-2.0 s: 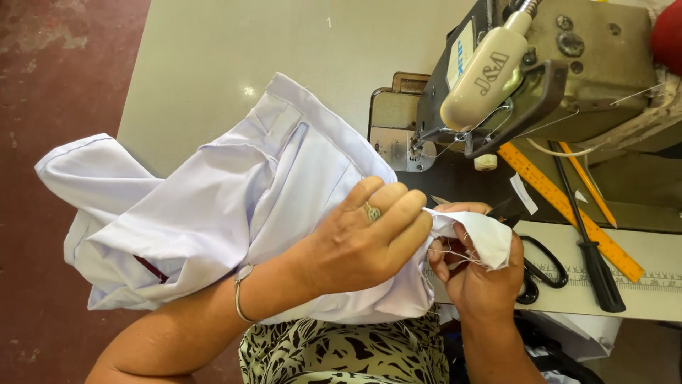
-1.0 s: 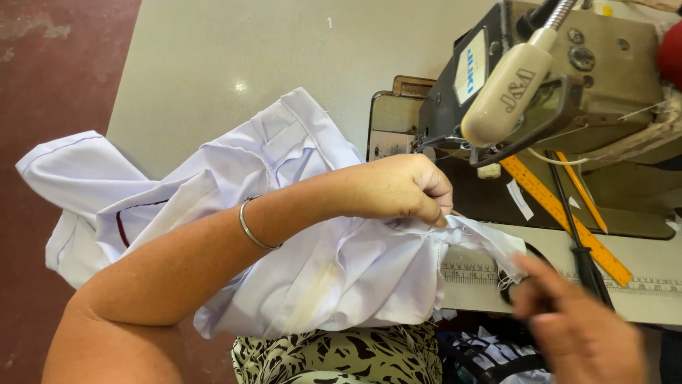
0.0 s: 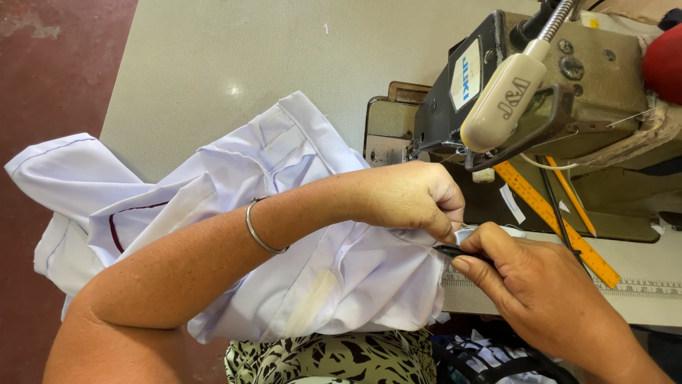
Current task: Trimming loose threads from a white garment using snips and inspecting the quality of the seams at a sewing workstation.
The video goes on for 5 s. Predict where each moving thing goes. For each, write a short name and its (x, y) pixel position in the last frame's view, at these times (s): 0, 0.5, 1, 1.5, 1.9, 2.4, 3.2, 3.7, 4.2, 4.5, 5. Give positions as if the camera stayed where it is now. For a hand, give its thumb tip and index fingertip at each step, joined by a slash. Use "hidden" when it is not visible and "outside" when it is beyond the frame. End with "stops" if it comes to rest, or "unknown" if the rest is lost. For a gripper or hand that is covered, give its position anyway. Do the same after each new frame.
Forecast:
white garment: (266, 219) (269, 220) (248, 228) (248, 233) (237, 233) (229, 212) (245, 204) (243, 201) stops
small black thread snips: (467, 255) (480, 262) (447, 259) (433, 250) (420, 265) (404, 257) (428, 259) (407, 300) (415, 296) (433, 282) (425, 274)
left hand: (445, 239)/(439, 239) (447, 235)/(442, 236) (416, 231)/(419, 226) (353, 300)/(311, 248) (279, 198)/(277, 203) (382, 272)/(356, 272) (380, 263)/(366, 275) (389, 264)/(378, 276) (385, 268)/(374, 280) stops
right hand: (460, 265)/(473, 258) (469, 287)/(482, 252) (463, 246)/(441, 238) (447, 239)/(434, 231) (406, 268)/(407, 270) (382, 258)/(384, 267) (407, 258)/(403, 267) (413, 308)/(406, 265) (394, 309)/(402, 283) (403, 283)/(408, 269) (403, 269)/(397, 274)

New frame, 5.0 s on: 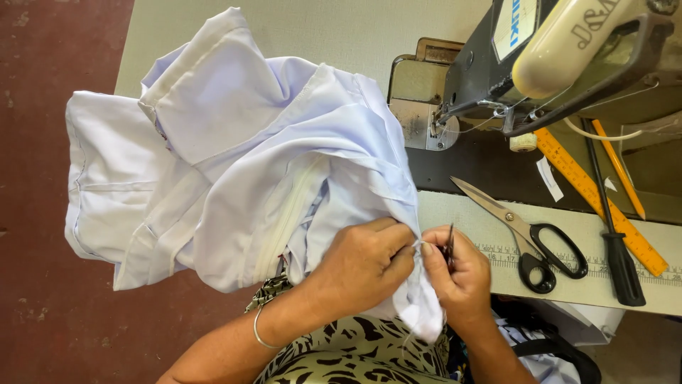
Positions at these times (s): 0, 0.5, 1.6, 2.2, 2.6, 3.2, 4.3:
small black thread snips: (449, 252) (440, 280) (435, 264) (465, 280) (439, 258) (471, 278) (440, 265)
left hand: (407, 245)/(396, 257) (414, 245)/(403, 251) (415, 247)/(406, 254) (412, 249)/(402, 253) (407, 250)/(398, 257) (421, 246)/(412, 251) (421, 251)/(413, 256)
right hand: (425, 245)/(418, 250) (450, 288)/(437, 250) (442, 269)/(433, 242) (431, 269)/(436, 248) (428, 250)/(432, 251) (473, 285)/(458, 242) (451, 270)/(444, 229)

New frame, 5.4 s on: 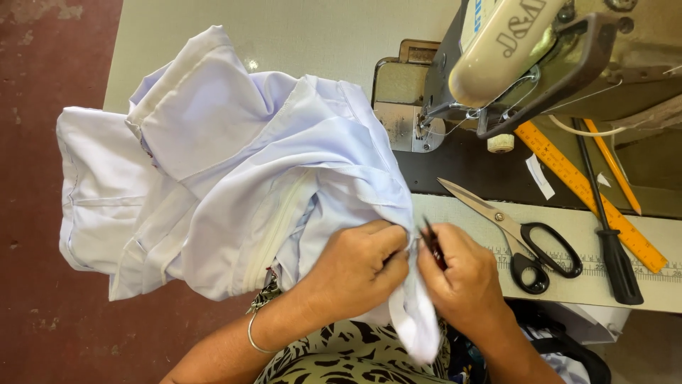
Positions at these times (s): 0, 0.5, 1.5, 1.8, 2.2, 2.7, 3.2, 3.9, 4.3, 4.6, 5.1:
small black thread snips: (435, 247) (448, 256) (432, 260) (433, 259) (430, 258) (431, 255) (431, 254) (428, 246) (441, 235) (447, 230) (430, 263)
left hand: (398, 251)/(386, 260) (405, 244)/(389, 253) (403, 244)/(392, 255) (405, 245)/(396, 254) (403, 247)/(396, 254) (409, 243)/(398, 259) (409, 243)/(397, 257) (398, 246)/(382, 253) (401, 242)/(384, 249) (403, 237)/(392, 249) (410, 234)/(394, 249)
right hand: (426, 243)/(429, 248) (428, 254)/(426, 264) (440, 273)/(443, 220) (438, 274)/(440, 221) (435, 272)/(438, 224) (436, 271)/(432, 224) (436, 269)/(429, 225) (419, 246)/(424, 241) (421, 236)/(421, 250) (428, 237)/(424, 234) (434, 280)/(440, 225)

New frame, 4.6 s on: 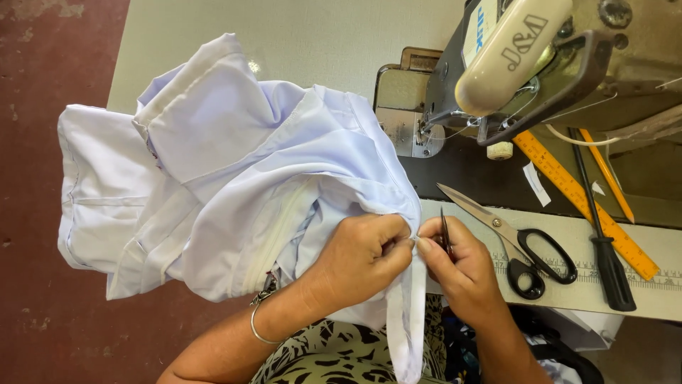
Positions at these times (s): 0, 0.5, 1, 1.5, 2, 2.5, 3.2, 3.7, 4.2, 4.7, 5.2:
white garment: (248, 185) (250, 185) (250, 187) (249, 188) (250, 187) (251, 188) (245, 201) (246, 199) (246, 203) (249, 204) (254, 205)
small black thread snips: (445, 238) (429, 269) (431, 266) (431, 262) (427, 259) (435, 261) (425, 257) (442, 250) (428, 247) (444, 254) (466, 276)
left hand: (403, 244)/(392, 255) (410, 241)/(394, 255) (409, 240)/(396, 255) (408, 243)/(396, 259) (409, 242)/(397, 259) (408, 241)/(398, 258) (402, 249)/(379, 259) (413, 247)/(383, 251) (402, 253)/(385, 261) (412, 258)/(390, 261) (425, 247)/(428, 230)
right hand: (427, 244)/(423, 241) (432, 286)/(439, 233) (439, 282)/(435, 229) (437, 277)/(434, 228) (432, 271)/(430, 227) (439, 277)/(435, 231) (418, 258)/(413, 252) (429, 246)/(428, 253) (422, 248)/(420, 239) (425, 244)/(422, 245) (442, 260)/(442, 259)

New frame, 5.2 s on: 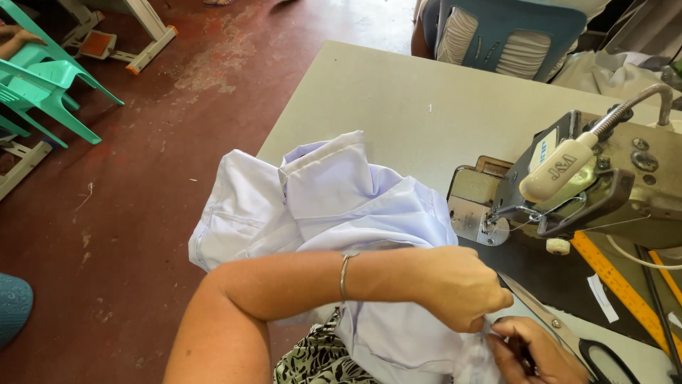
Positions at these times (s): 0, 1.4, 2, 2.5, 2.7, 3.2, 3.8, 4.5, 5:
small black thread snips: (520, 352) (492, 301) (490, 301) (490, 297) (490, 297) (542, 325) (495, 319) (549, 352) (511, 312)
left hand: (481, 317)/(486, 303) (480, 276)/(473, 275) (481, 274)/(482, 279) (481, 276)/(482, 278) (483, 275)/(481, 278) (484, 268)/(479, 274) (478, 276)/(465, 277) (493, 282)/(482, 280) (461, 296)/(432, 293)
right hand: (497, 331)/(497, 329) (501, 319)/(492, 302) (503, 308)/(487, 309) (504, 305)/(489, 310) (500, 308)/(490, 309) (494, 327)/(510, 306) (495, 321)/(490, 286) (518, 327)/(512, 307) (492, 300)/(491, 280)

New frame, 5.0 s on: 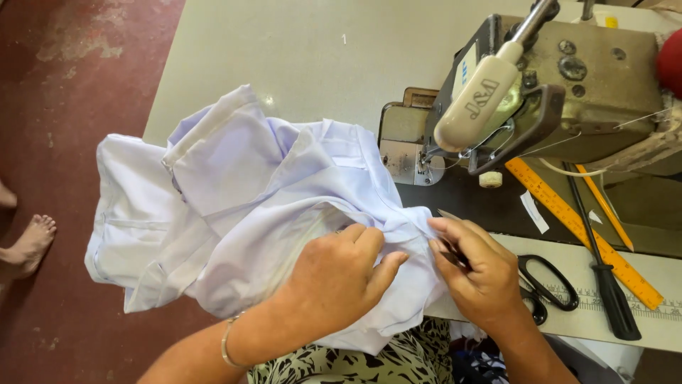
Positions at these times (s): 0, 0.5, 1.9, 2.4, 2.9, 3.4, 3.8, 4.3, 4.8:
small black thread snips: (454, 252) (461, 242) (433, 262) (431, 261) (439, 269) (445, 260) (442, 251) (427, 276) (427, 271)
left hand: (402, 249)/(372, 254) (405, 249)/(387, 266) (406, 258)/(390, 266) (410, 266)/(396, 274) (404, 271)/(388, 276) (411, 258)/(385, 263) (400, 255)/(388, 263) stops
right hand: (434, 244)/(432, 223) (436, 248)/(425, 248) (444, 276)/(437, 232) (437, 271)/(430, 238) (427, 265)/(430, 262) (427, 259)/(428, 270) (427, 252)/(426, 258) (438, 290)/(434, 253) (437, 286)/(432, 251)

